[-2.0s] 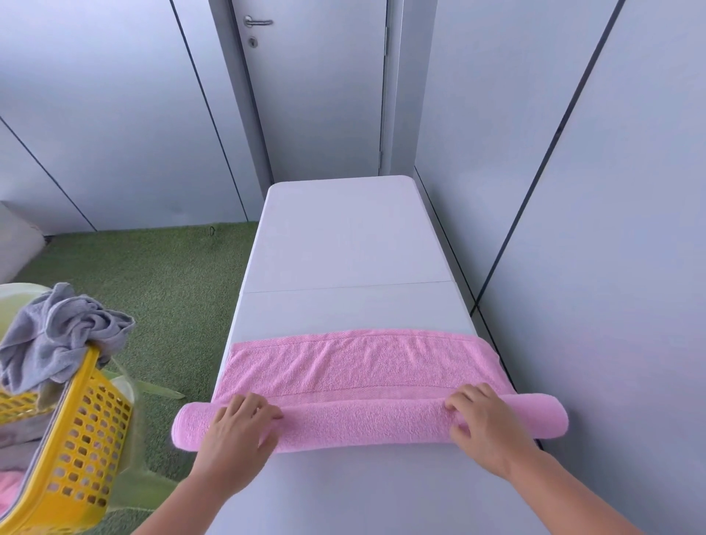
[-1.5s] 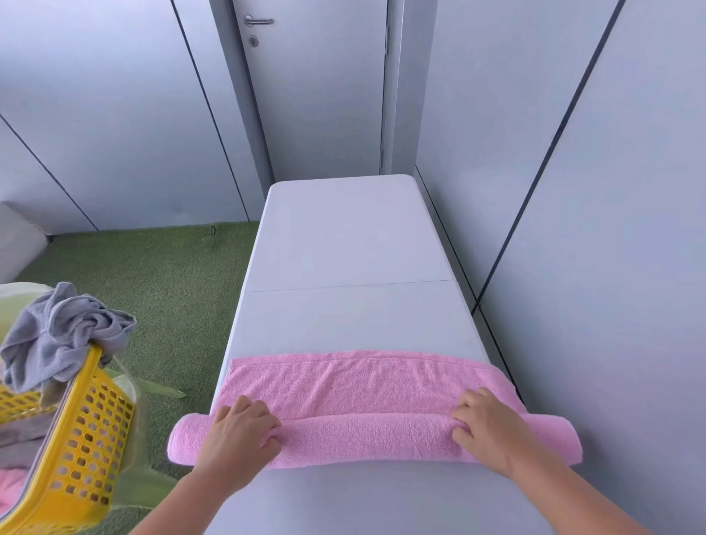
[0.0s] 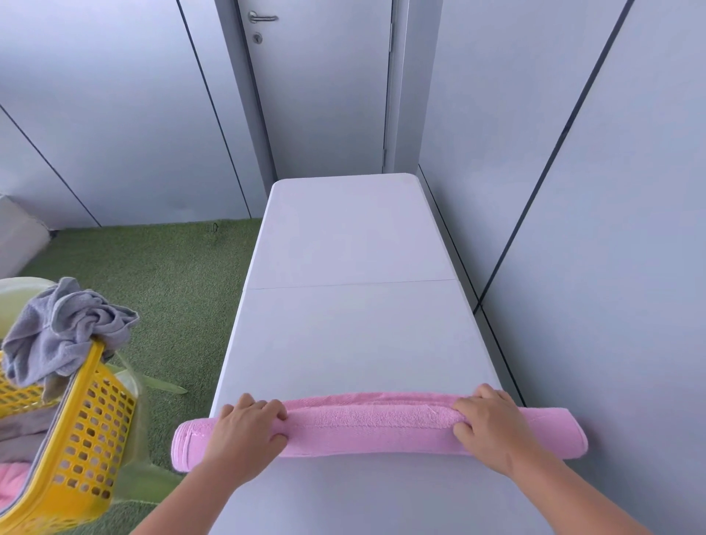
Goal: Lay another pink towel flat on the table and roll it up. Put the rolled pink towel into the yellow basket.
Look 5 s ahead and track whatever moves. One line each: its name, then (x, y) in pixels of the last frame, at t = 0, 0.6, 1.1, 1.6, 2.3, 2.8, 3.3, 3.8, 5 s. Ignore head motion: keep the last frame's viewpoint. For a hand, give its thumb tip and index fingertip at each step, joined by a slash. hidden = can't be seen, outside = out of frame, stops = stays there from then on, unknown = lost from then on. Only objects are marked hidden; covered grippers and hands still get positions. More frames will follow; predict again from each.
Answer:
pink towel: (373, 426) (371, 411) (375, 420) (373, 401) (374, 382) (378, 404) (385, 405) (312, 376) outside
left hand: (278, 438)/(280, 424) (272, 427)/(279, 411) (370, 435)/(366, 386) (284, 429)/(275, 394) (358, 378)/(361, 391) (377, 426)/(376, 383) (339, 443)/(347, 365) (274, 434)/(261, 350) outside
right hand: (463, 421)/(457, 417) (468, 411)/(458, 402) (384, 442)/(383, 402) (462, 413)/(457, 380) (364, 385)/(404, 351) (386, 434)/(371, 370) (437, 433)/(421, 359) (369, 379)/(348, 318) outside

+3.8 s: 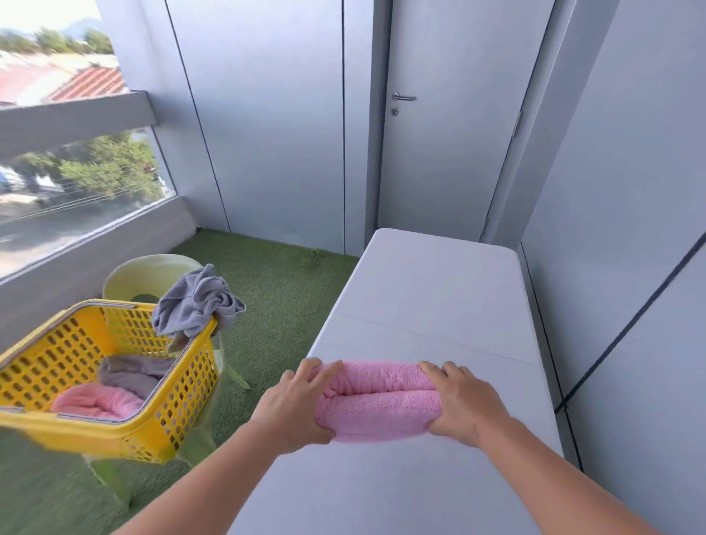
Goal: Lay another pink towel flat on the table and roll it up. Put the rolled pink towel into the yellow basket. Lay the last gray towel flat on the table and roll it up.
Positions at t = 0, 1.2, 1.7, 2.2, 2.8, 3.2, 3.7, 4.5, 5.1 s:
pink towel: (378, 399) (25, 366) (69, 361) (91, 390) (91, 409) (132, 397) stops
gray towel: (196, 302) (196, 302) (196, 302) (196, 302) (196, 302) (196, 302) (192, 306) (206, 325) (232, 285)
left hand: (332, 439)/(340, 362) outside (11, 373)/(45, 329) (40, 395)/(78, 351) (41, 420)/(84, 372) (62, 361)/(83, 341) (144, 280)/(152, 265) (197, 286)/(193, 285) (205, 248)/(207, 242)
right hand: (427, 424)/(420, 361) (57, 374)/(78, 330) (71, 373)/(108, 335) (86, 403)/(127, 365) (83, 429)/(128, 384) (81, 367)/(124, 336) (161, 289)/(196, 273) (193, 299)/(206, 295) (213, 264)/(225, 252)

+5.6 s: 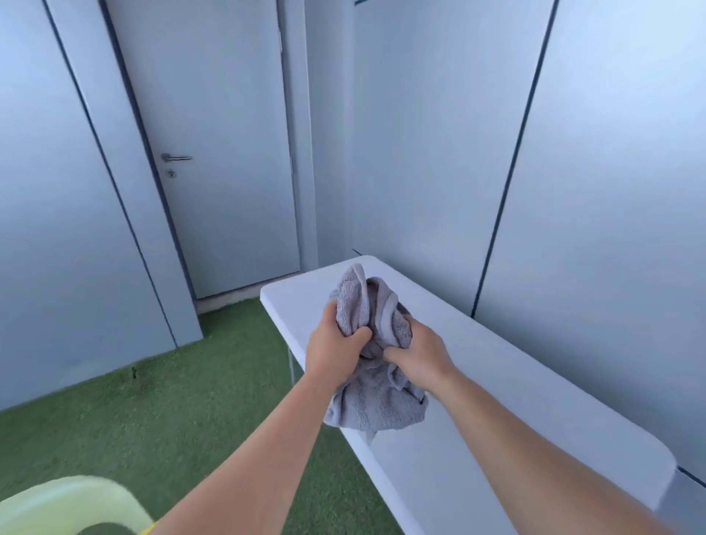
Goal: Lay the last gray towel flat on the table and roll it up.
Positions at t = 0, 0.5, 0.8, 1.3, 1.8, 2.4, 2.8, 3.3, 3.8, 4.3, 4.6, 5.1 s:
gray towel: (373, 355) (510, 375) (504, 422) (499, 439) (477, 432) (471, 442) (473, 436) (363, 184) (364, 234) (362, 280) (373, 314) (396, 363)
left hand: (367, 330)/(353, 314) (537, 354)/(522, 331) (522, 405)/(507, 374) (521, 401)/(487, 381) (468, 398)/(461, 374) (458, 421)/(463, 428) (550, 419)/(540, 427) (391, 190)/(388, 190) (446, 195)/(442, 194) (382, 282)/(392, 282) (407, 380)/(414, 377) (459, 504)/(460, 500)
right hand: (386, 355)/(385, 329) (569, 366)/(561, 328) (566, 378)/(558, 373) (564, 384)/(558, 376) (565, 349)/(573, 344) (563, 336)/(573, 343) (557, 405)/(537, 404) (485, 169)/(479, 169) (440, 203)/(442, 200) (504, 249)/(498, 251) (545, 282)/(544, 283) (607, 358)/(597, 357)

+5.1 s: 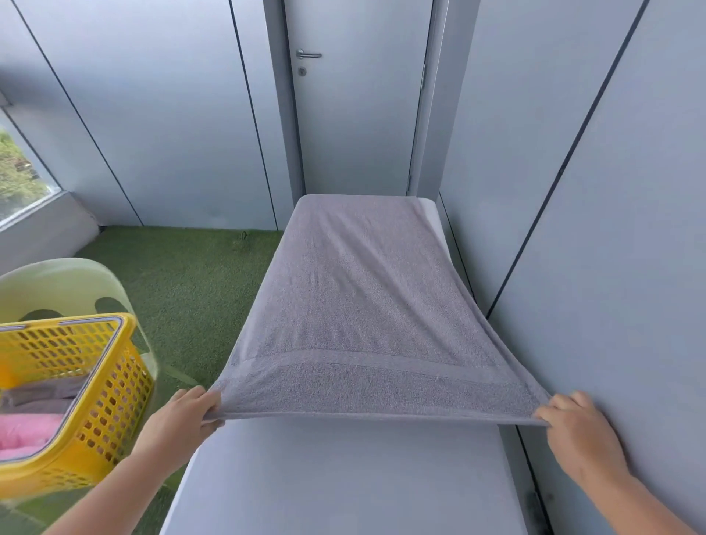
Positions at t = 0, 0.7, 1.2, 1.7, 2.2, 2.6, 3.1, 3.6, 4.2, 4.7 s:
gray towel: (364, 314) (364, 354) (359, 372) (358, 365) (358, 365) (358, 365) (358, 365) (361, 346) (360, 353) (360, 353)
left hand: (219, 428)/(204, 422) outside outside (329, 524)/(330, 479) (293, 487)/(292, 463) (296, 451)/(295, 417) (285, 364)/(284, 342) (301, 368)/(299, 344) (297, 368)/(296, 348) (344, 447)/(345, 417)
right hand: (570, 447)/(547, 435) outside outside outside/(359, 482) (406, 489)/(419, 444) (399, 460)/(411, 424) (448, 379)/(459, 365) (445, 374)/(453, 352) (417, 372)/(421, 350) (364, 455)/(367, 418)

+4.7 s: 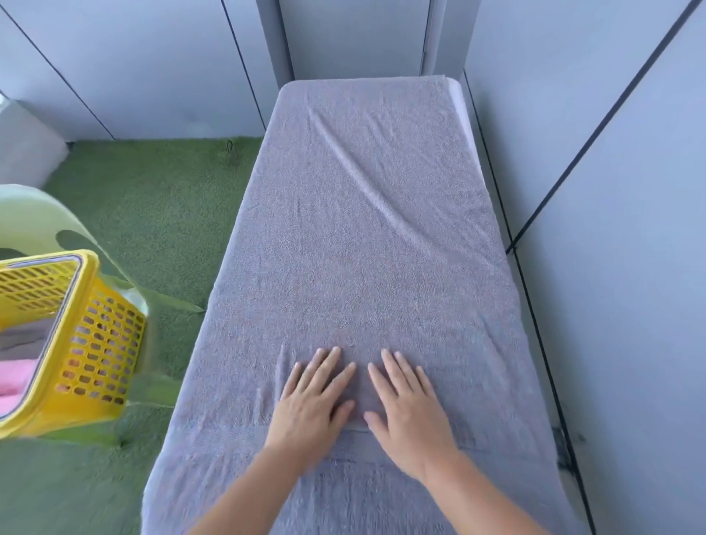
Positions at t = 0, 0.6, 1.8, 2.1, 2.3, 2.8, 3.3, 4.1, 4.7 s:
gray towel: (364, 281) (364, 281) (359, 328) (347, 312) (342, 308) (356, 304) (350, 288) (354, 277) (357, 275)
left hand: (348, 400)/(349, 365) outside/(342, 508) outside/(190, 505) (165, 496)/(167, 498) (178, 460)/(184, 459) (170, 491)/(178, 483) (188, 452)/(194, 438) (184, 418)/(190, 412) (188, 430)/(188, 437)
right hand: (372, 408)/(376, 365) outside/(348, 501) outside (551, 511)/outside (540, 488)/(528, 481) (539, 501)/(550, 524) (546, 478)/(537, 463) (544, 448)/(530, 443) (533, 436)/(535, 452)

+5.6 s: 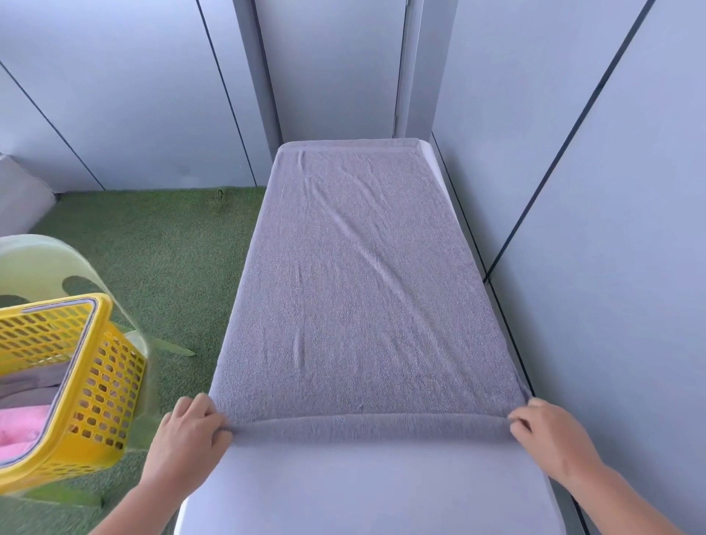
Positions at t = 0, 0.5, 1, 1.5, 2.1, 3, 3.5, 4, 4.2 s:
left hand: (219, 431)/(218, 444) (230, 434)/(233, 431) (233, 426)/(239, 424) (232, 439)/(232, 445) (240, 423)/(231, 433) (231, 444)/(226, 450) (234, 447)/(245, 421) (227, 421)/(236, 411) (231, 443)/(240, 415)
right hand: (520, 424)/(521, 439) (511, 430)/(512, 436) (514, 430)/(500, 420) (506, 422)/(511, 434) (504, 422)/(515, 428) (496, 408)/(509, 430) (500, 427)/(488, 416) (506, 411)/(496, 405) (506, 428)/(488, 404)

